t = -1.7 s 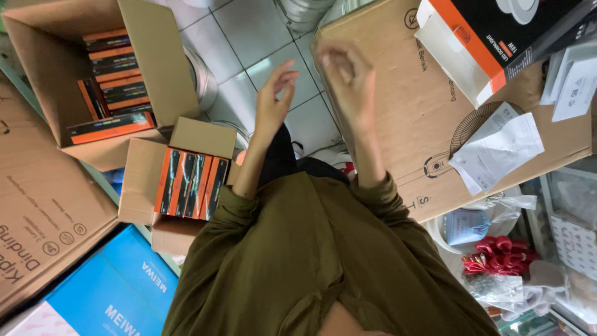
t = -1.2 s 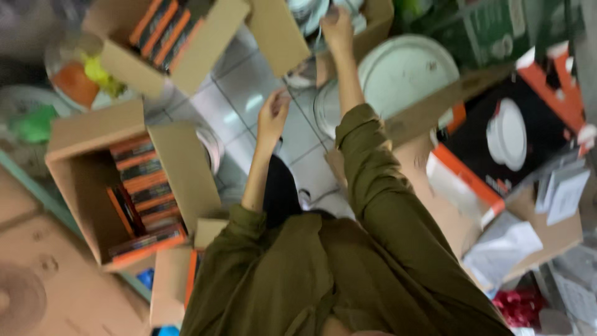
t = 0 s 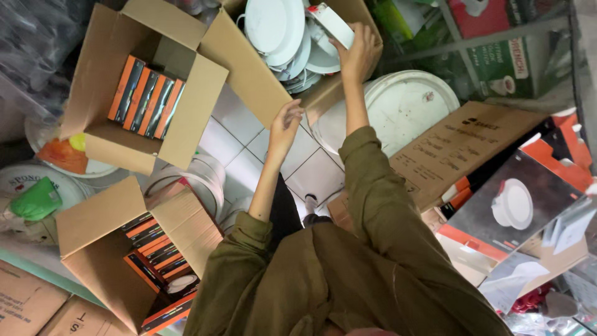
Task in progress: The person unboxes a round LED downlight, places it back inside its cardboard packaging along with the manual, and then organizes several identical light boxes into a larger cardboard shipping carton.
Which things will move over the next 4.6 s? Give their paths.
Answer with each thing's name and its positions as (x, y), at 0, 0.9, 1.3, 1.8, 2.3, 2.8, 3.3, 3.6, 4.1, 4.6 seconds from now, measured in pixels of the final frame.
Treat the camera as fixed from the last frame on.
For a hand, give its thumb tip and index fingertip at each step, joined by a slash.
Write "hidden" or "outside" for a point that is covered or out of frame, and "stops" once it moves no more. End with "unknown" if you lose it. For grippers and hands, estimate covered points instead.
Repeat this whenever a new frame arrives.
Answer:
round white LED downlight: (330, 28) outside outside outside outside stops
black and orange downlight box: (511, 203) (511, 203) (511, 203) (511, 203) (511, 203) (500, 234) (466, 288) (482, 304) (452, 294) (427, 301)
left hand: (301, 113)/(299, 99) (353, 266)/(347, 213) (384, 292)/(373, 257) (406, 284)/(392, 260) (405, 282)/(373, 265) (469, 263)/(460, 230) outside/(379, 282) outside/(408, 332) (400, 318)/(387, 314) (379, 335)/(366, 319)
right hand: (330, 37)/(349, 21) (504, 278)/(484, 227) (460, 321)/(471, 285) (442, 285)/(462, 268) (503, 245)/(551, 250) (537, 250)/(567, 233) (555, 312)/(553, 284) (524, 315)/(520, 285) (522, 319)/(502, 295) (480, 302)/(474, 285)

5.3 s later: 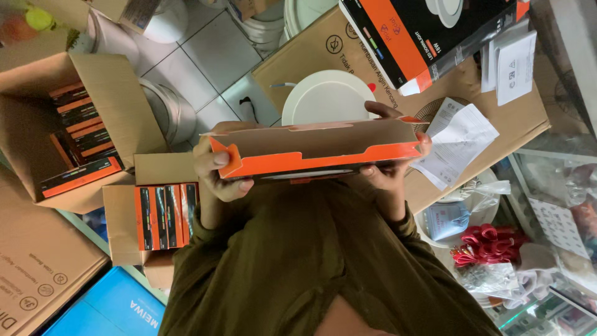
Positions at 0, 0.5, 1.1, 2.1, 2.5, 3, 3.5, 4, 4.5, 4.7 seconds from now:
black and orange downlight box: (315, 151) (324, 163) (343, 162) (342, 140) (333, 135) (334, 129) (341, 131) (342, 130) (331, 130) (331, 129)
left hand: (249, 177)/(225, 154) (260, 188)/(244, 161) (250, 183)/(255, 145) (292, 172)/(228, 190) (273, 167)/(235, 174) (278, 194)/(251, 144) (259, 126)/(232, 92) (254, 133)/(243, 104) (240, 148)/(227, 135) (243, 149)/(230, 139)
right hand: (363, 173)/(425, 128) (374, 182)/(416, 160) (431, 182)/(444, 188) (416, 140)/(440, 153) (382, 141)/(439, 125) (394, 179)/(406, 180) (376, 181)/(394, 186) (384, 164)/(406, 183) (390, 182)/(394, 171) (392, 180)/(397, 170)

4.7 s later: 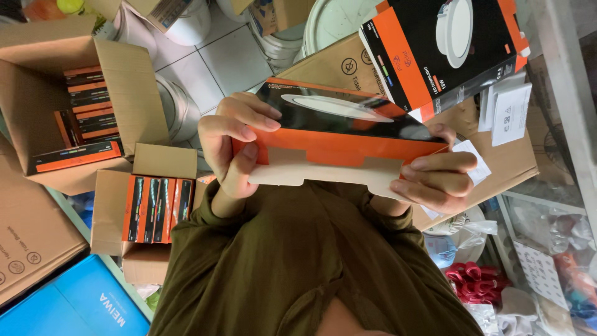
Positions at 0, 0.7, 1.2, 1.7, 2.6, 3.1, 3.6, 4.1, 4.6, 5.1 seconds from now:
black and orange downlight box: (340, 138) (331, 93) (336, 90) (340, 90) (317, 85) (283, 97) (301, 104) (318, 111) (332, 103) (310, 104)
left hand: (253, 146)/(244, 133) (273, 168)/(255, 150) (274, 134)/(235, 138) (282, 136)/(240, 134) (305, 152)/(273, 174) (248, 240)/(272, 197) (248, 107)/(206, 55) (266, 174)/(232, 171) (215, 163)/(236, 131) (262, 133)/(245, 122)
right hand: (390, 196)/(395, 187) (396, 126)/(443, 73) (392, 108)/(443, 96) (390, 109)/(441, 97) (405, 145)/(433, 46) (313, 87)/(322, 36) (339, 112)/(405, 36) (448, 148)/(415, 104) (451, 111)/(491, 79) (420, 83)/(406, 47)

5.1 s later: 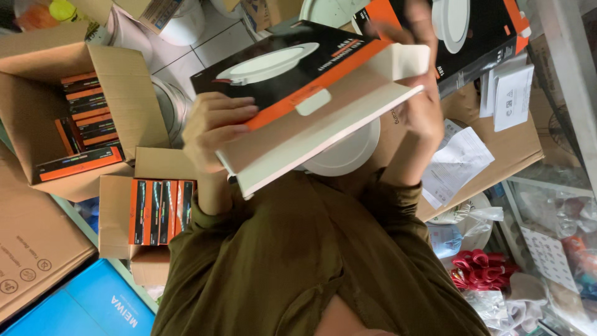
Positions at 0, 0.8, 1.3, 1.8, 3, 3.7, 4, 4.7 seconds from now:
round white LED downlight: (345, 151) (376, 139) (496, 129) (363, 132) (289, 124) (336, 168) (346, 137) (346, 138)
black and orange downlight box: (303, 103) (281, 102) (282, 106) (269, 103) (294, 116) (348, 158) (351, 154) (351, 150)
white paper manual sheet: (457, 164) (457, 164) (457, 164) (457, 164) (457, 164) (457, 164) (457, 164) (481, 156)
left hand: (257, 134)/(238, 124) (245, 122)/(226, 121) (277, 137)/(247, 117) (271, 112)/(240, 98) (288, 135)/(258, 113) (303, 169)/(309, 143) (312, 149)/(315, 136) (309, 170)/(314, 100)
right hand: (414, 75)/(399, 39) (406, 136)/(402, 115) (484, 138)/(512, 119) (405, 144)/(439, 133) (354, 158)/(347, 128) (382, 247)/(380, 228) (362, 201)/(372, 202) (435, 160)/(432, 143)

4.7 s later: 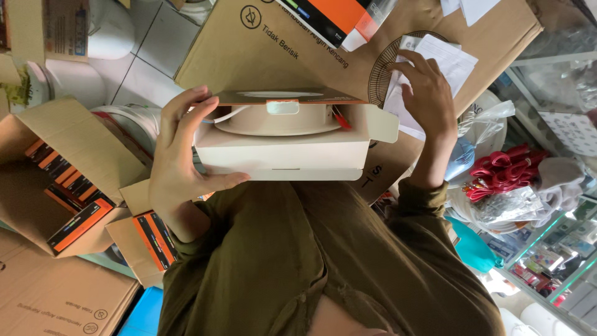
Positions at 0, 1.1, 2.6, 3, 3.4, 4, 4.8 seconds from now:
round white LED downlight: (277, 119) (275, 115) (266, 112) (264, 108) (262, 109) (269, 120) (274, 123)
black and orange downlight box: (285, 133) (283, 132) (262, 128) (272, 128) (273, 128) (280, 131) (288, 130)
white paper manual sheet: (438, 79) (469, 102) (323, 145) (287, 136) (270, 121) hidden hidden
left hand: (250, 173)/(213, 100) (253, 160)/(220, 94) (254, 155)/(220, 89) (253, 153)/(218, 86) (255, 149)/(221, 83) (159, 171)/(158, 81) (189, 181)/(240, 118)
right hand: (404, 86)/(393, 69) (511, 106)/(525, 106) (345, 135)/(333, 122) (325, 126)/(318, 121) (330, 121)/(313, 122) (384, 114)/(342, 89) (365, 110)/(356, 89)

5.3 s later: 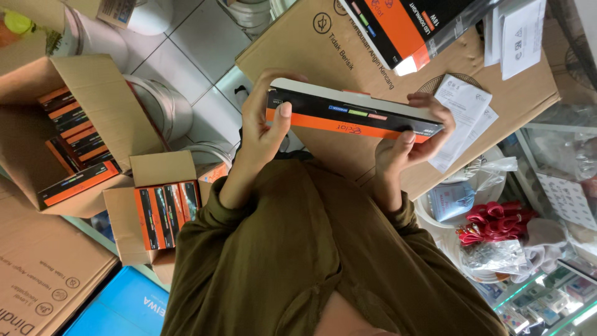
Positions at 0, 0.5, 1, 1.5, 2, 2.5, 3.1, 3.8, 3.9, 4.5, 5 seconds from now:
black and orange downlight box: (353, 114) (356, 118) (355, 122) (348, 131) (349, 127) (345, 127) (346, 127) (341, 148) (341, 148) (345, 156) (333, 136)
left hand: (289, 101)/(297, 82) (298, 104)/(298, 87) (296, 122)/(297, 114) (303, 106)/(303, 106) (303, 101)/(304, 99) (298, 102)/(293, 96) (301, 122)/(292, 97) (296, 131)/(294, 107) (296, 132)/(294, 107) (299, 132)/(300, 107) (297, 134)/(288, 110)
right hand: (412, 135)/(434, 108) (416, 134)/(409, 111) (423, 166)/(385, 108) (408, 147)/(380, 119) (378, 146)/(402, 128) (407, 126)/(402, 122) (387, 133)/(385, 115) (358, 132)/(373, 135) (355, 126)/(374, 132) (359, 139)/(364, 143) (359, 168)/(370, 125)

